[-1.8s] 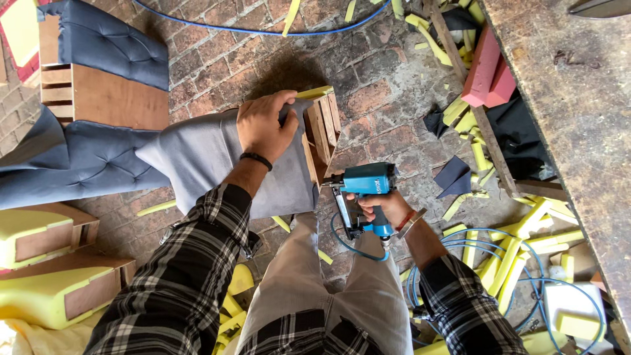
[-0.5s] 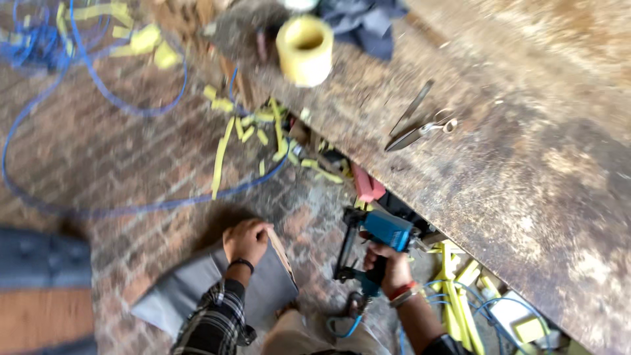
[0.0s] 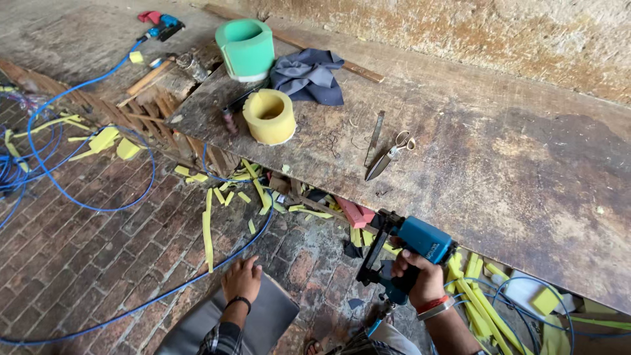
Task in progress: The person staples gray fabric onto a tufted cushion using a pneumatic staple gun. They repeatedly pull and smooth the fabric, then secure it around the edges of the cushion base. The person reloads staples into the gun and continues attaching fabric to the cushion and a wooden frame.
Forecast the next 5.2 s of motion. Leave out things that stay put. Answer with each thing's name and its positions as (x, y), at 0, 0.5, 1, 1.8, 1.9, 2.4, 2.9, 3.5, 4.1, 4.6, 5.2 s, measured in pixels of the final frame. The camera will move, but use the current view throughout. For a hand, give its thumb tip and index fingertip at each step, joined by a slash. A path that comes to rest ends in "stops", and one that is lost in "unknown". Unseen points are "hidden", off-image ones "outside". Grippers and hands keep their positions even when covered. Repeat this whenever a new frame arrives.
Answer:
blue pneumatic staple gun: (412, 251) (413, 176) (388, 123) (347, 119) (347, 126) (357, 148) (397, 180) (425, 166) (413, 156) (375, 145) (361, 154)
padded wooden furniture frame: (251, 311) (254, 268) (254, 268) hidden hidden hidden hidden hidden hidden hidden hidden
gray fabric cover: (232, 320) (205, 298) (205, 298) hidden hidden hidden hidden hidden hidden hidden hidden
green foam container: (246, 49) (246, 49) (246, 49) (245, 44) (247, 48) (324, 55) (353, 105) stops
short strip of staples: hidden hidden hidden hidden hidden hidden hidden hidden (354, 113) (359, 109) (312, 92)
left hand: (261, 264)/(255, 252) (311, 199)/(305, 191) (363, 143)/(355, 125) (253, 71)/(248, 51) (252, 76)/(249, 62) (313, 86)/(315, 85) (354, 128)/(355, 129) (353, 140)/(353, 143) (357, 109)/(351, 101) (360, 108)/(361, 101) (314, 87)/(323, 85)
right hand: (406, 253)/(394, 243) (411, 175)/(396, 170) (392, 124)/(375, 122) (358, 117)/(347, 115) (357, 125)/(347, 125) (367, 146)/(361, 145) (408, 182)/(398, 174) (434, 169)/(421, 162) (423, 158)/(410, 151) (384, 150)/(373, 142) (366, 161)/(358, 154)

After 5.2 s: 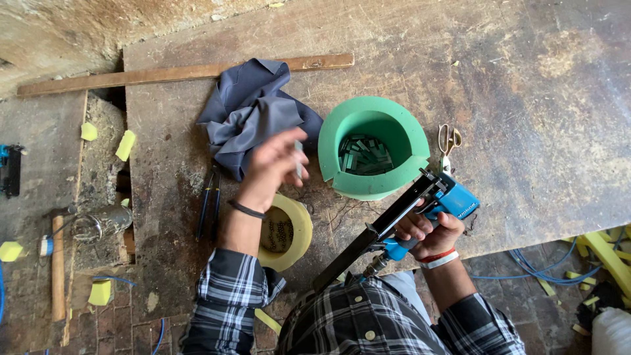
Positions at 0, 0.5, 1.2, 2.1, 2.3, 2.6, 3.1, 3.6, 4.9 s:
blue pneumatic staple gun: (429, 205) (452, 184) (506, 158) (507, 165) (502, 166) (497, 166) (465, 196) (468, 214) outside
long strip of staples: hidden hidden (355, 129) (470, 154) (466, 176) hidden hidden hidden hidden
left hand: (300, 154)/(302, 134) (353, 155)/(353, 153) (354, 147)/(350, 141) (455, 162)/(447, 159) (462, 170)/(454, 166) (439, 180)/(436, 163) (380, 191)/(394, 192) (397, 219)/(421, 205) outside
right hand: (446, 215)/(421, 204) (466, 194)/(439, 187) (501, 170)/(471, 165) (490, 170)/(462, 165) (489, 168)/(461, 163) (493, 168)/(466, 161) (469, 190)/(443, 186) (457, 208)/(420, 204) (418, 354)/outside

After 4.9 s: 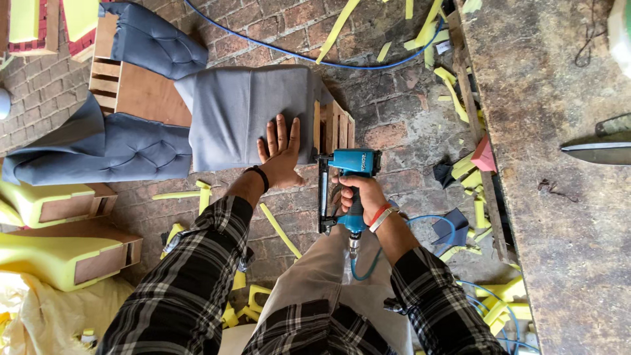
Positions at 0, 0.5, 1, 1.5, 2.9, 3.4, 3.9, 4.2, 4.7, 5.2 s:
blue pneumatic staple gun: (348, 177) (345, 197) (282, 216) (257, 238) (330, 114) outside (492, 232) (492, 232) hidden hidden
padded wooden furniture frame: (301, 123) (299, 128) (247, 172) (232, 188) (300, 135) (302, 152) (280, 160) (256, 156) (249, 155) (249, 155)
gray fabric cover: (248, 113) (252, 115) (260, 117) (260, 125) (290, 85) (311, 121) (316, 124) stops
left hand: (303, 184)/(295, 120) (301, 150)/(300, 119) (276, 140)/(298, 130) (272, 152)/(294, 134) (245, 73)/(233, 66) (266, 115)/(256, 100) (274, 163)/(262, 124) (271, 161)/(275, 149) (269, 158)/(276, 158) (296, 122)/(301, 89)
right hand: (343, 179)/(334, 180) (338, 193)/(339, 187) (297, 198)/(307, 193) (285, 211)/(296, 205) (341, 120)/(349, 117) (578, 211)/outside (363, 222)/(382, 195) (322, 196)/(303, 182) (316, 201)/(308, 191) (322, 193)/(311, 187)

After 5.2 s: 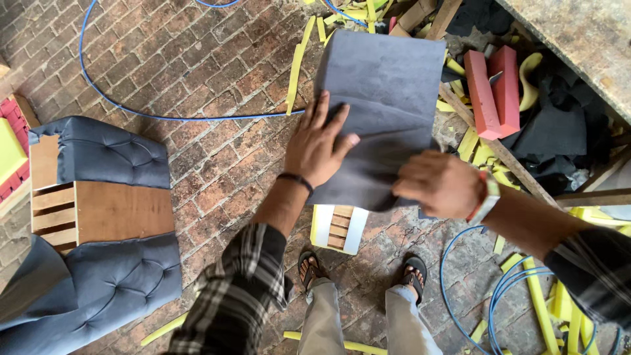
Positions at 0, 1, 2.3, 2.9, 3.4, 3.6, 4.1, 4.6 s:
gray fabric cover: (377, 118) (368, 109) (400, 118) (369, 113) (374, 116) (376, 118) (362, 117) (356, 113)
left hand: (349, 129)/(336, 98) (355, 181)/(360, 164) (378, 210)/(398, 197) (353, 199)/(363, 190) (337, 121)/(316, 87) (354, 134)/(337, 100) (413, 159)/(400, 117) (407, 161)/(395, 118)
right hand: (414, 191)/(403, 187) (346, 210)/(352, 195) (454, 205)/(438, 188) (419, 196)/(403, 191) (417, 198)/(416, 196) (414, 200)/(418, 199) (416, 200)/(413, 195) (409, 148)/(395, 152)

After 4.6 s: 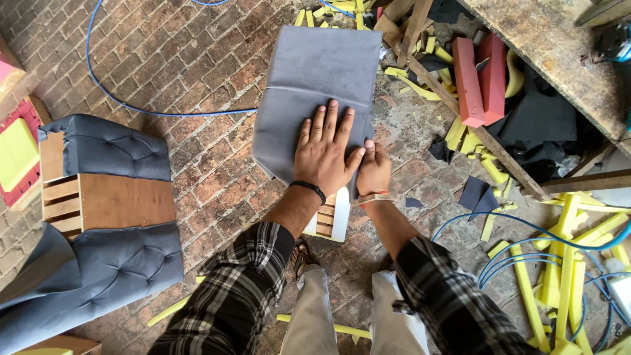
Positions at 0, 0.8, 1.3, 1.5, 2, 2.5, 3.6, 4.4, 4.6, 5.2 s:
blue pneumatic staple gun: (616, 44) outside outside (592, 127) (402, 154) (400, 182) (421, 157) (573, 349) outside outside
padded wooden furniture frame: (325, 148) (325, 148) (325, 148) (325, 148) (325, 148) (325, 148) (325, 148) (331, 161) (330, 166) (329, 166)
left hand: (362, 148)/(349, 107) (353, 160)/(331, 109) (344, 170)/(332, 111) (342, 171)/(331, 112) (330, 167)/(328, 111) (326, 167)/(329, 112) (330, 171)/(336, 116) (354, 233)/(351, 188) (314, 257)/(316, 232) (347, 249)/(353, 233)
right hand: (370, 136)/(360, 140) (569, 97)/(623, 64) (605, 96)/outside (532, 154)/(560, 118) (385, 166)/(378, 159) (379, 196)/(376, 193) (402, 168)/(401, 165) (525, 333)/(546, 331) (489, 341)/(508, 342) outside/(585, 323)

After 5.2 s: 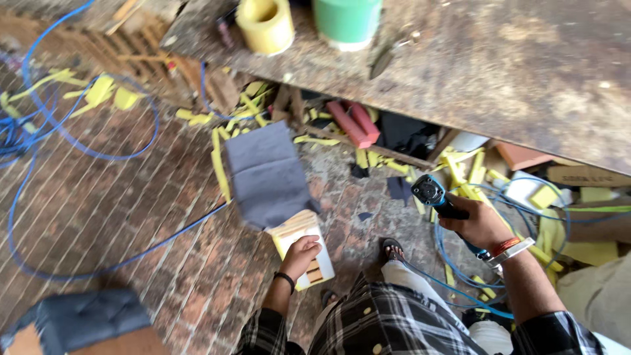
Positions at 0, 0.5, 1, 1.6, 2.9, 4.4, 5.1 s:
blue pneumatic staple gun: (439, 199) (564, 123) (552, 90) (530, 75) (530, 75) (595, 113) (592, 100)
padded wooden furniture frame: (286, 212) (290, 193) stops
green foam container: (347, 20) (347, 20) (347, 20) (344, 12) outside outside hidden
brass-handled scissors: (391, 54) (391, 54) (391, 54) (393, 61) (346, 5) (334, 6) (334, 6)
flat metal blade: (367, 50) (367, 50) (367, 50) (367, 50) (379, 55) (322, 39) (322, 39)
dark thread scrap: hidden hidden hidden hidden (360, 76) (377, 79) hidden
left hand: (323, 244)/(322, 235) (397, 190)/(392, 183) (379, 152)/(369, 145) (345, 39)/(343, 16) (346, 23)/(344, 17) (369, 83)/(364, 85) (349, 114)/(351, 125)
right hand: (442, 222)/(443, 198) (551, 150)/(558, 124) (532, 113)/(533, 89) (379, 73)/(385, 92) (373, 68)/(387, 69) (571, 149)/(588, 131) (474, 99)/(473, 96)

